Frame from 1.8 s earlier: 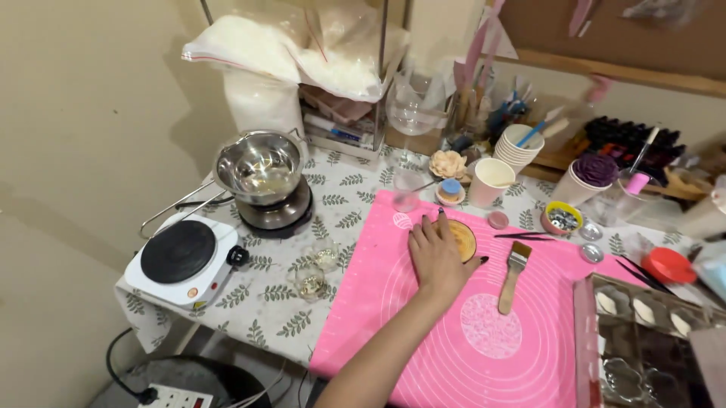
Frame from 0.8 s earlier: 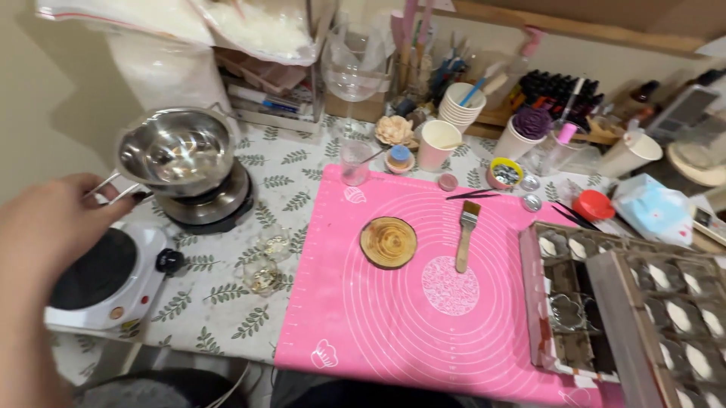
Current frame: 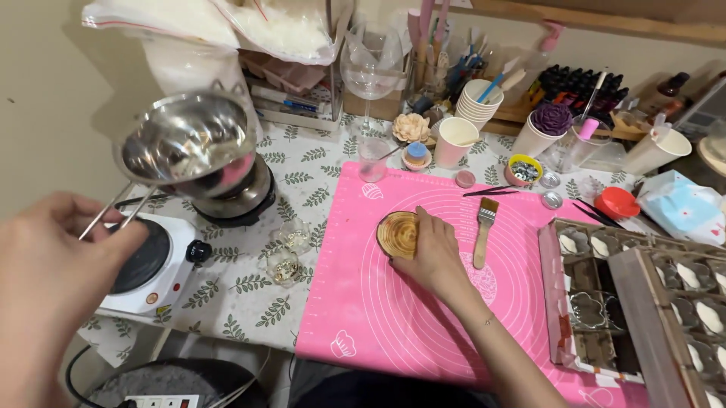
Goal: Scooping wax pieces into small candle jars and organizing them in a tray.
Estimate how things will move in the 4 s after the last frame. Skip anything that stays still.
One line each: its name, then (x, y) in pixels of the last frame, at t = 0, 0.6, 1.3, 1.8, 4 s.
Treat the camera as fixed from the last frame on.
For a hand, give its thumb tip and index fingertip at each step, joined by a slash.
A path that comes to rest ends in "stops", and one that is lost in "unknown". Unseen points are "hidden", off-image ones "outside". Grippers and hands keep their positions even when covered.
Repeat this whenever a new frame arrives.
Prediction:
round wooden coaster: (402, 235) (377, 239) hidden hidden hidden
steel melting pot with long handle: (187, 142) (331, 169) (373, 234) (389, 227) (389, 227)
cardboard divider tray of candle jars: (683, 323) (683, 323) (683, 323) (683, 323) (474, 344)
flower-shaped glass jar with white wax: hidden hidden (676, 271) (676, 271) (435, 282)
left hand: (135, 232)/(111, 224) (287, 251)/(258, 249) (332, 297)/(318, 262) (539, 233)/(546, 211) (412, 371)/(407, 335)
right hand: (397, 262)/(423, 207) (393, 289)/(421, 219) (554, 289)/(547, 297) (619, 243)/(605, 260) outside/(557, 382)

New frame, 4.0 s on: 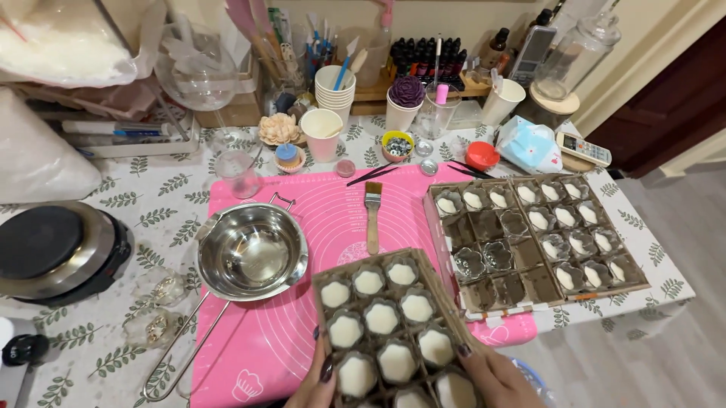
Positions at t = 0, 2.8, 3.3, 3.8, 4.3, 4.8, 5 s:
cardboard divider tray of candle jars: (391, 338) hidden (387, 301) (386, 310) (382, 302) stops
clear plastic measuring cup: (238, 172) (238, 172) (238, 172) (290, 179) (299, 186) (311, 202) (310, 197)
small metal spoon: (256, 159) (256, 159) (275, 165) (297, 172) (301, 182) hidden hidden
flower-shaped glass jar with white wax: (335, 295) (334, 253) stops
right hand: (473, 374)/(464, 348) (320, 24)/outside (264, 176)/(259, 173) (305, 153)/(305, 151) (299, 167)/(302, 165) (321, 191)/(319, 186) (326, 190)/(321, 187)

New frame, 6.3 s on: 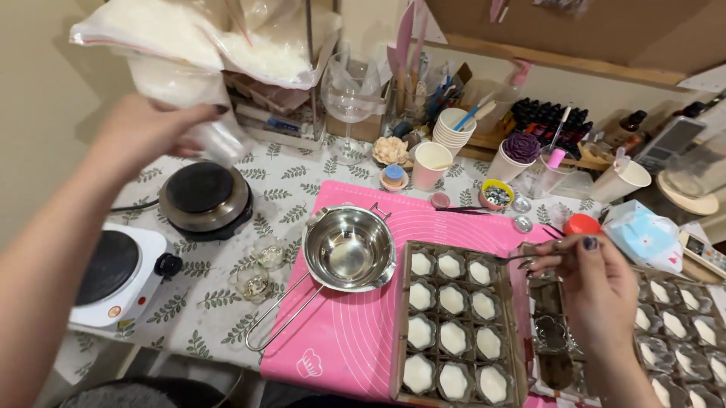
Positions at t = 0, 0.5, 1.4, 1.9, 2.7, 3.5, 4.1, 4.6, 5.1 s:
clear plastic measuring cup: (220, 138) (187, 168) (195, 170) stops
small metal spoon: (524, 256) (513, 263) (532, 263) (503, 278) hidden hidden (526, 306) (462, 317) (441, 314)
flower-shaped glass jar with white wax: (421, 264) (421, 264) (421, 264) (421, 263) (422, 262) (437, 300) (434, 301) (440, 309) (420, 307)
left hand: (217, 115)/(200, 131) (188, 163)/(159, 147) (302, 227)/(303, 223) (441, 314)/(436, 264) (403, 325)/(394, 311) (447, 318)/(430, 262) (454, 324)/(440, 278) (446, 332)/(440, 285) (439, 328)/(428, 287)
right hand: (587, 241)/(561, 244) (560, 245)/(538, 250) (583, 252)/(555, 248) (553, 276)/(529, 272) (418, 271)/(441, 260) (436, 321)/(449, 272) (632, 324)/(598, 305) (508, 334)/(495, 321) (479, 315)/(466, 310)

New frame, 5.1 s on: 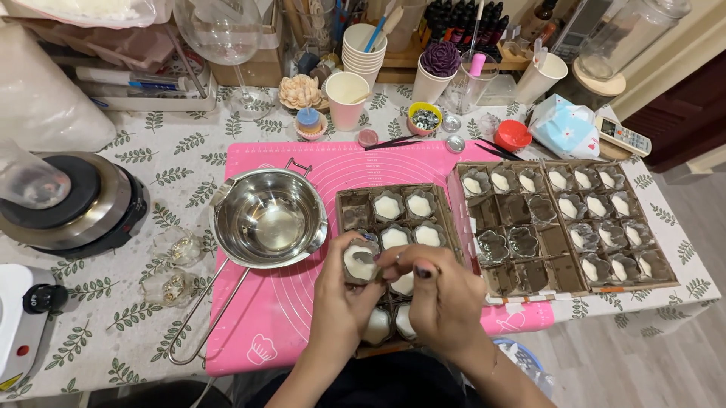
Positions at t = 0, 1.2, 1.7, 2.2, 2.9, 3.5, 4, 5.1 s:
small metal spoon: (383, 263) (298, 235) (288, 226) (292, 227) (295, 226) (295, 224) (305, 200) (329, 218)
flower-shaped glass jar with white wax: (361, 262) (253, 245) (253, 239) (263, 239) (274, 230) (279, 230) (225, 225) (193, 260)
left hand: (384, 277)/(364, 239) (289, 243)/(256, 214) (280, 236)/(250, 206) (284, 240)/(259, 208) (286, 239)/(266, 201) (287, 237)/(268, 202) (251, 236)/(213, 202) (240, 255)/(198, 232)
right hand: (416, 261)/(403, 257) (352, 255)/(333, 233) (345, 247)/(325, 224) (351, 239)/(323, 220) (342, 242)/(328, 232) (335, 242)/(325, 230) (343, 216)/(336, 200) (363, 241)/(351, 219)

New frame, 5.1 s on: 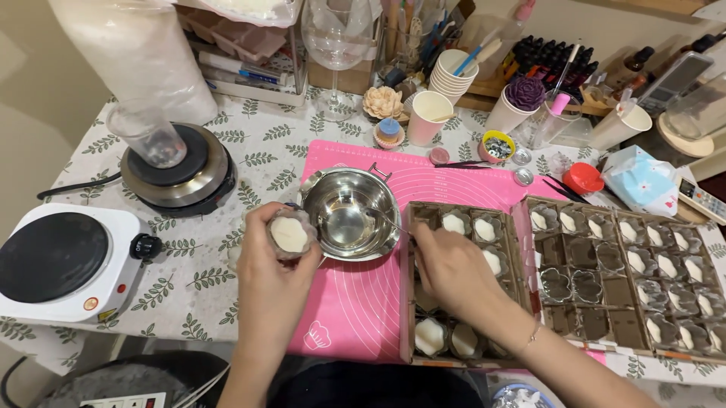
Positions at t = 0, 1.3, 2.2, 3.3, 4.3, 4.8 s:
small metal spoon: (392, 223) (362, 250) (408, 212) (416, 223) (455, 227) (430, 204)
flower-shaped glass jar with white wax: (290, 233) (337, 240) (312, 226) (318, 212) (324, 220) (292, 235)
left hand: (314, 240)/(284, 211) (349, 250)/(336, 210) (341, 240)/(316, 202) (349, 223)/(317, 191) (357, 230)/(320, 193) (326, 242)/(284, 206)
right hand: (420, 251)/(413, 228) (414, 317)/(400, 279) (436, 237)/(421, 219) (436, 247)/(432, 233) (472, 241)/(466, 231) (456, 216)/(452, 211)

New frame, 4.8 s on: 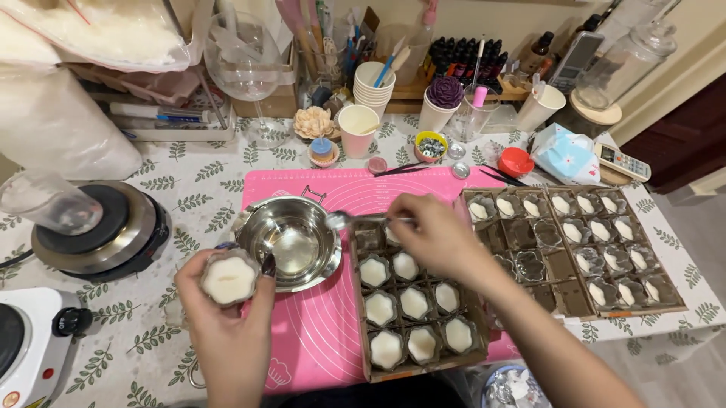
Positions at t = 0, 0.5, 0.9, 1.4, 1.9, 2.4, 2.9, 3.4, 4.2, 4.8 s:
small metal spoon: (363, 219) (313, 221) (308, 208) (307, 231) (306, 219) stops
flower-shaped glass jar with white wax: (229, 279) (218, 291) (219, 289) (242, 272) (253, 270) (298, 246) (330, 267) (335, 285) (336, 287) (330, 284)
thin wooden-handled brush: (398, 61) (398, 61) (398, 61) (398, 61) (404, 48) (435, 32) (430, 323) (405, 350) (395, 287) (380, 247)
left hand: (268, 278)/(217, 252) (259, 287)/(206, 262) (258, 288)/(207, 261) (287, 268)/(240, 244) (287, 275)/(242, 240) (325, 257)/(290, 219) (354, 263)/(314, 242) (352, 281)/(317, 262) stops
right hand: (395, 223)/(392, 218) (324, 200)/(321, 195) (321, 183)/(320, 179) (323, 187)/(322, 181) (401, 48)/(407, 51) (456, 10)/(451, 15) (463, 347)/(449, 328) (383, 347)/(392, 328) (390, 283)/(384, 278) (387, 244)/(376, 247)

